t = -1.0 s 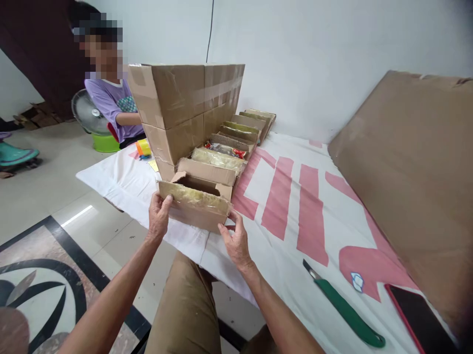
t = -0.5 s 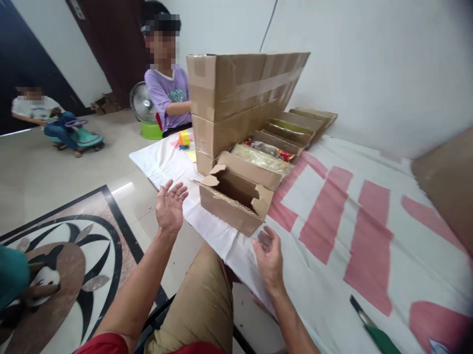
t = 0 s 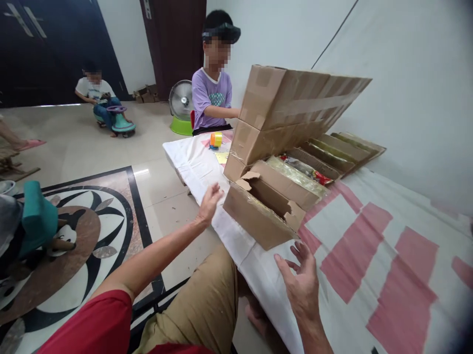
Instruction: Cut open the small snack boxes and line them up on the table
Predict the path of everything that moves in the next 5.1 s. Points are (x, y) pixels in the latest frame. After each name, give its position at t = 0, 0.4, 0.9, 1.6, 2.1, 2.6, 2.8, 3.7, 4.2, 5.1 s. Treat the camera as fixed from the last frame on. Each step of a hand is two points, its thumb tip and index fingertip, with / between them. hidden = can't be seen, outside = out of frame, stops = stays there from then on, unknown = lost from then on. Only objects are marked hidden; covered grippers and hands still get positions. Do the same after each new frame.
open cardboard box with torn flaps: (265, 208) (275, 214) (276, 215) (270, 211) (269, 215) (269, 215) (269, 215) (269, 215) (269, 215) (262, 202)
small blue and white sticker: hidden (228, 196) (232, 198) (211, 205) (286, 308) outside outside outside stops
left hand: (221, 188)/(220, 182) (228, 213)/(229, 194) (225, 202)/(231, 199) (212, 196)/(210, 202) (290, 300)/(282, 307) outside outside outside (238, 247)/(232, 228) (242, 216)/(235, 198)
right hand: (278, 251)/(296, 240) (279, 243)/(294, 240) (278, 251)/(290, 254) (286, 258)/(295, 258) (294, 314)/(285, 307) outside outside outside (312, 302)/(312, 282) (260, 252)/(267, 234)

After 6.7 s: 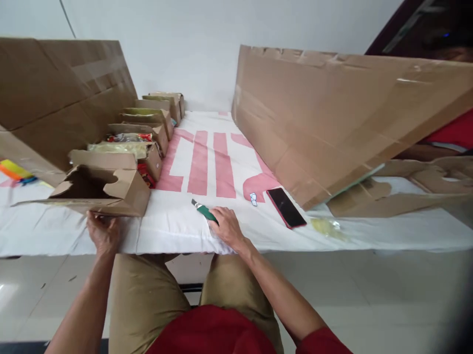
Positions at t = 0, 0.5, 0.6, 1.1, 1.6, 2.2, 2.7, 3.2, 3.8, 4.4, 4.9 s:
cardboard box with yellow tape: hidden hidden hidden hidden hidden hidden hidden hidden outside outside (16, 198)
right hand: (213, 218)/(209, 212) (279, 213)/(286, 203) (278, 212)/(287, 202) (244, 225)/(245, 215) (228, 230)/(231, 216) (206, 223)/(205, 212) (148, 212)/(149, 194) (148, 213)/(145, 197) (150, 212)/(145, 200) stops

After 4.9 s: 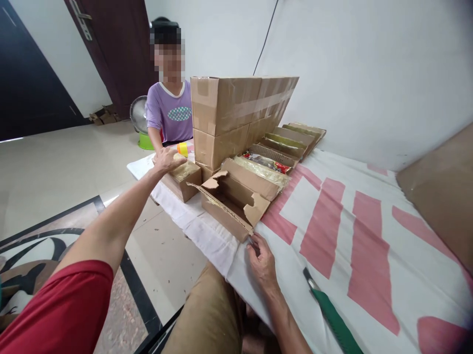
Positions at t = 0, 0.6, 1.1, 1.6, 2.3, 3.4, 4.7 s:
cardboard box with yellow tape: (180, 176) (180, 196) (182, 205) (192, 233) (330, 338) outside outside
left hand: (185, 160)/(179, 153) (192, 182)/(189, 173) (159, 175)/(159, 168) (160, 215)/(163, 217) (249, 290)/(244, 271) (248, 319)/(243, 266) (219, 281)/(221, 262)
right hand: (249, 244)/(248, 234) (250, 244)/(248, 235) (257, 249)/(253, 243) (218, 270)/(220, 246) outside outside/(373, 351) outside

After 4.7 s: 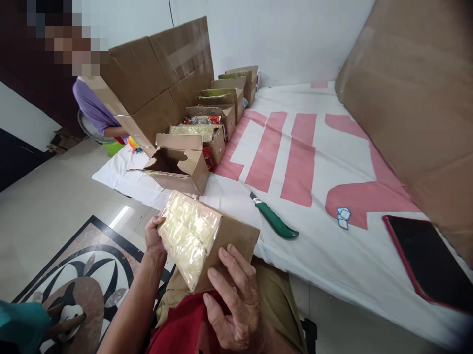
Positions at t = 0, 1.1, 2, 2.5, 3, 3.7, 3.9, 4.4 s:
cardboard box with yellow tape: (205, 242) (234, 222) (233, 217) (235, 217) (234, 218) (238, 216) stops
green utility knife: (273, 217) (303, 215) (338, 210) (243, 209) (229, 202) (313, 211) (312, 223) (311, 241)
left hand: (167, 220)/(171, 210) (180, 216)/(192, 204) (206, 205)/(204, 186) (209, 211)/(215, 188) (208, 211)/(215, 187) (206, 210)/(212, 190) (206, 210)/(212, 191) (205, 213)/(199, 200)
right hand: (218, 292)/(211, 272) (307, 229)/(305, 214) (334, 223)/(331, 217) (246, 216)/(244, 205) (239, 205)/(242, 202) (323, 217)/(338, 205) unknown

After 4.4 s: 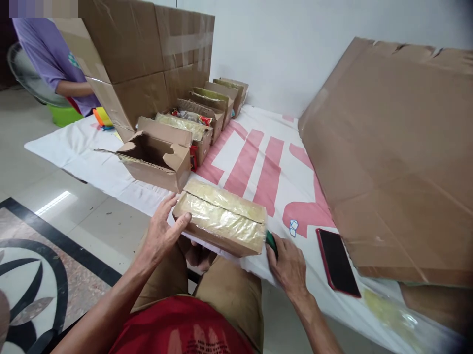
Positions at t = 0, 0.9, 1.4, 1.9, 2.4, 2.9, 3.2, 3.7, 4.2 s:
cardboard box with yellow tape: (222, 218) (221, 223) (221, 218) (219, 220) (222, 222) (229, 221) (231, 217) (224, 222) (234, 210)
green utility knife: (271, 243) (277, 251) stops
left hand: (189, 211)/(182, 196) (181, 225)/(178, 222) (161, 219)/(176, 211) (165, 220)/(173, 215) (166, 224)/(176, 211) (207, 212)/(225, 221) (203, 213)/(201, 214) (168, 207)/(179, 203) (195, 211)/(193, 188)
right hand: (269, 243)/(270, 234) (256, 190)/(254, 196) (287, 226)/(285, 220) (233, 227)/(230, 227) (278, 239)/(278, 243) (276, 239)/(269, 228) (261, 239)/(255, 235) (266, 246)/(263, 228) (269, 232)/(269, 217)

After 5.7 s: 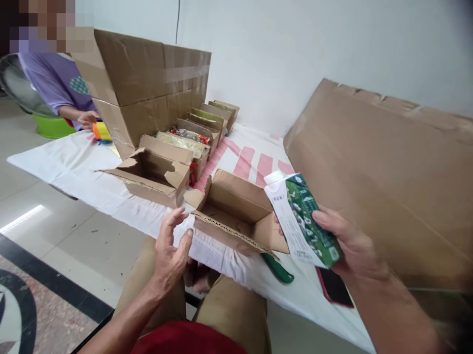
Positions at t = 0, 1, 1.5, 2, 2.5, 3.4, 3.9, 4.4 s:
open cardboard box with torn flaps: (154, 173) (154, 173) (154, 173) (154, 173) (154, 173) (167, 164) (177, 155) (172, 156)
green and white snack carton: (305, 220) (167, 243) (150, 205) (152, 199) (152, 199) (160, 193) (170, 179) (165, 181)
left hand: (191, 230)/(186, 211) (139, 240)/(144, 230) (132, 198)/(128, 198) (148, 210)/(137, 194) (162, 211)/(148, 196) (162, 202)/(159, 189) (172, 189)/(169, 176) (169, 195)/(159, 177)
right hand: (300, 209)/(273, 202) (179, 262)/(183, 238) (159, 215)/(164, 202) (170, 222)/(164, 215) (171, 223)/(165, 217) (176, 221)/(173, 211) (176, 220)/(173, 212) (178, 222)/(171, 216)

